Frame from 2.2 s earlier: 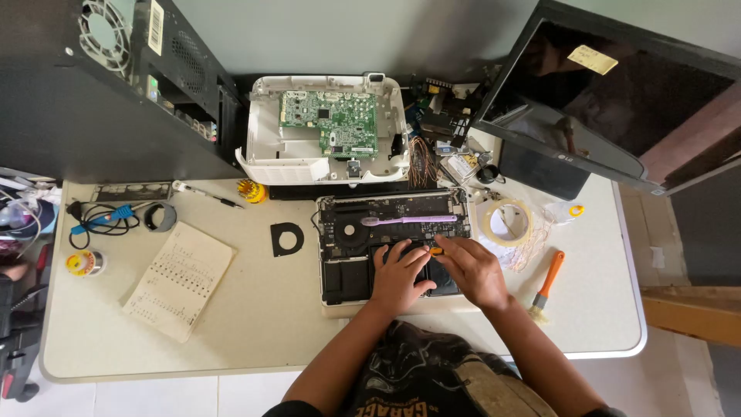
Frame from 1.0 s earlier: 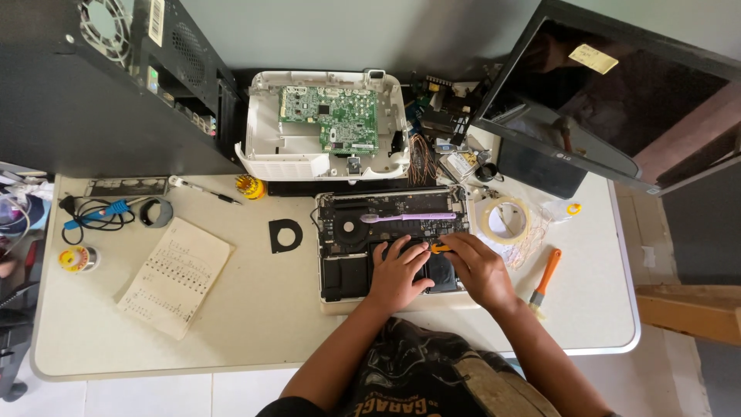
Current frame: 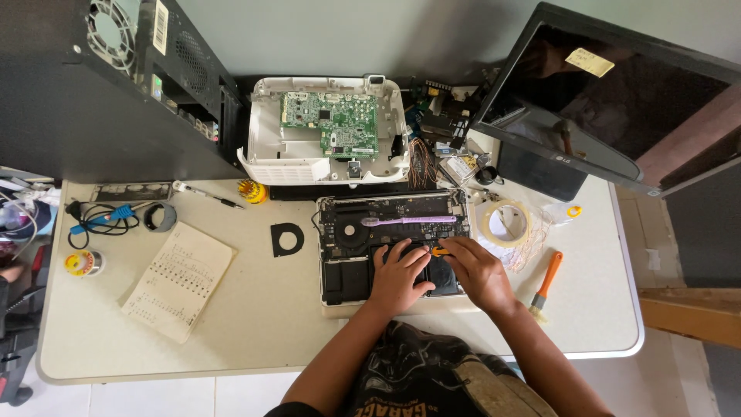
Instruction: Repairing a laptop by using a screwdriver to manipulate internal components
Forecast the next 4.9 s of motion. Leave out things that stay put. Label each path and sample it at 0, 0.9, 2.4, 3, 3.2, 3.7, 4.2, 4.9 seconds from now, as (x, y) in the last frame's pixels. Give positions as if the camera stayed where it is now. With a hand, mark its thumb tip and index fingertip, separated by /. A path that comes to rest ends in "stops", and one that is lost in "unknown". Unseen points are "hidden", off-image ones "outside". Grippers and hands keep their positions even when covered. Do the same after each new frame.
left hand: (434, 286)/(427, 256) (435, 286)/(429, 254) (434, 287)/(428, 257) (435, 285)/(427, 258) (438, 285)/(426, 266) (437, 284)/(430, 265) (436, 284)/(428, 266) (431, 271)/(427, 265)
right hand: (446, 255)/(441, 244) (443, 246)/(442, 229) (439, 256)/(433, 247) (440, 256)/(435, 247) (442, 257)/(437, 247) stops

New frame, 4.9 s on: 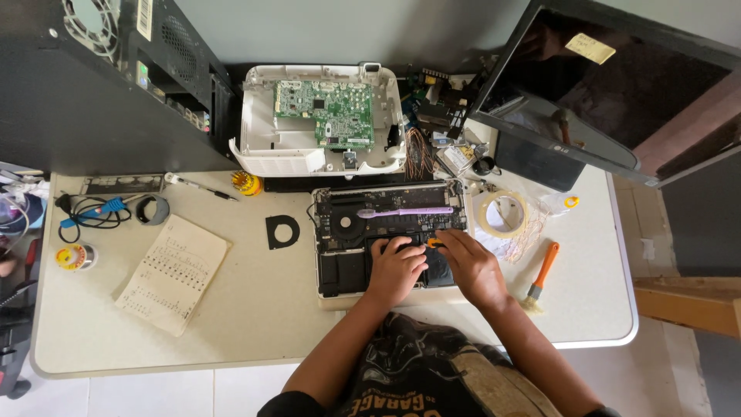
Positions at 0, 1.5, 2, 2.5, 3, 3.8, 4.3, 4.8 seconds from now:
left hand: (428, 263)/(424, 256) (427, 263)/(422, 259) (427, 262)/(421, 259) (427, 263)/(422, 260) (427, 262)/(422, 259) (427, 259)/(421, 253) (425, 249)/(425, 237) (425, 248)/(425, 241)

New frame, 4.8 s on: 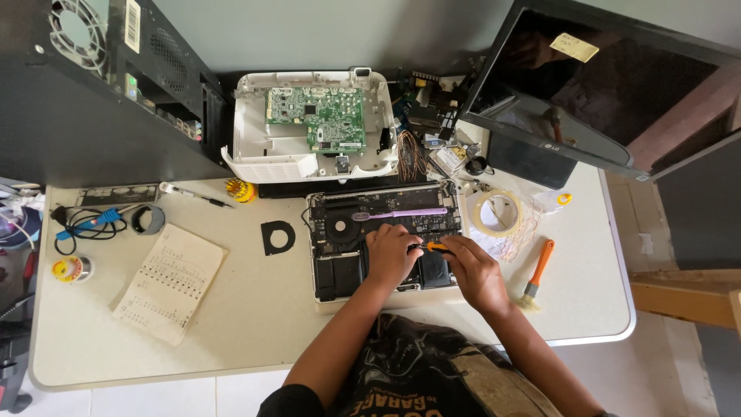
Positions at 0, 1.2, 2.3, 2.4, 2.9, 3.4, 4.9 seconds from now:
orange-handled screwdriver: (438, 246) (458, 239) (450, 247) (446, 251) (458, 246) (454, 244) (435, 241)
right hand: (446, 253)/(441, 240) (487, 243)/(479, 228) (470, 253)/(464, 238) (461, 261)/(457, 245) (483, 251)/(476, 238) (476, 250)/(470, 236) (444, 245)/(440, 231)

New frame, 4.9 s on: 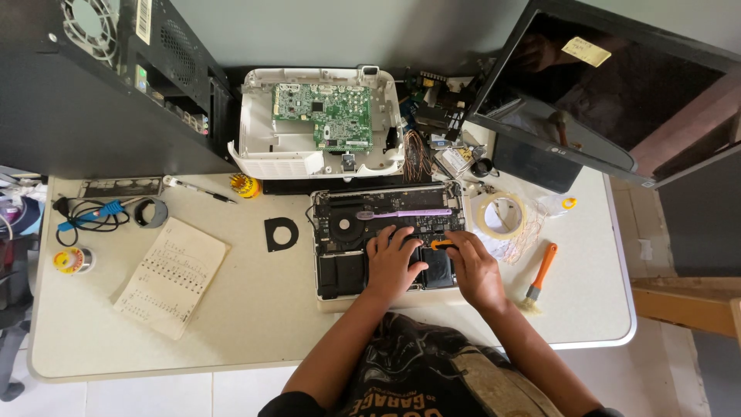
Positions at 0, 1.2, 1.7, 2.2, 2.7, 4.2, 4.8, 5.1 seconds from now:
right hand: (450, 247)/(446, 233) (438, 259)/(435, 247) (450, 259)/(446, 247) (445, 257)/(442, 245) (438, 252)/(435, 240) stops

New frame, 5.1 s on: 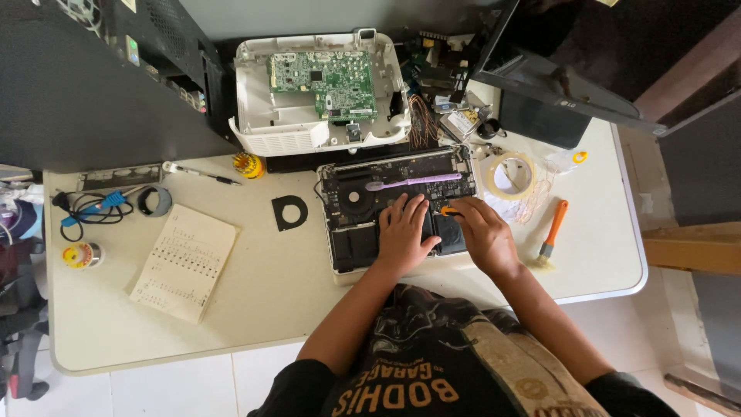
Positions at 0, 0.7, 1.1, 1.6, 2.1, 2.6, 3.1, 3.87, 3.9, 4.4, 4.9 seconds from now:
left hand: (436, 242)/(426, 204) (434, 220)/(431, 210) (433, 217)/(431, 213) (434, 213)/(432, 212) (435, 211)/(432, 210) (436, 210)/(432, 210) (436, 212)/(431, 211) (436, 213)/(433, 211) (436, 213)/(433, 211) (439, 222)/(431, 197) (436, 229)/(431, 203)

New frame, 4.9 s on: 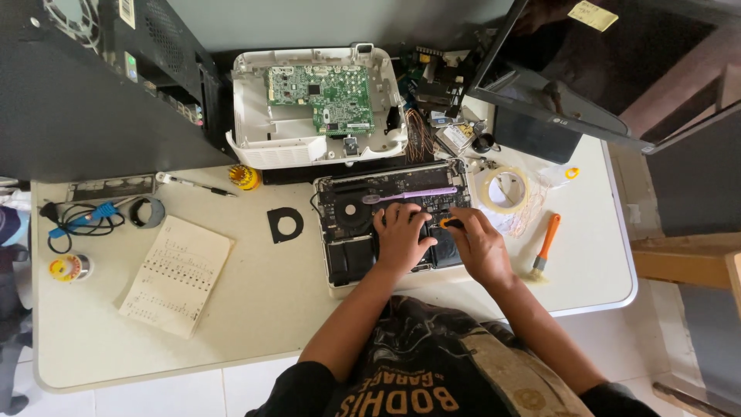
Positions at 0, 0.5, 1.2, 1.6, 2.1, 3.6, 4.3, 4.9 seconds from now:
right hand: (450, 226)/(452, 210) (455, 226)/(457, 210) (447, 228)/(450, 212) (444, 229)/(444, 212) (440, 229)/(440, 213) (445, 233)/(443, 221) (439, 233)/(440, 221) (443, 236)/(449, 225)

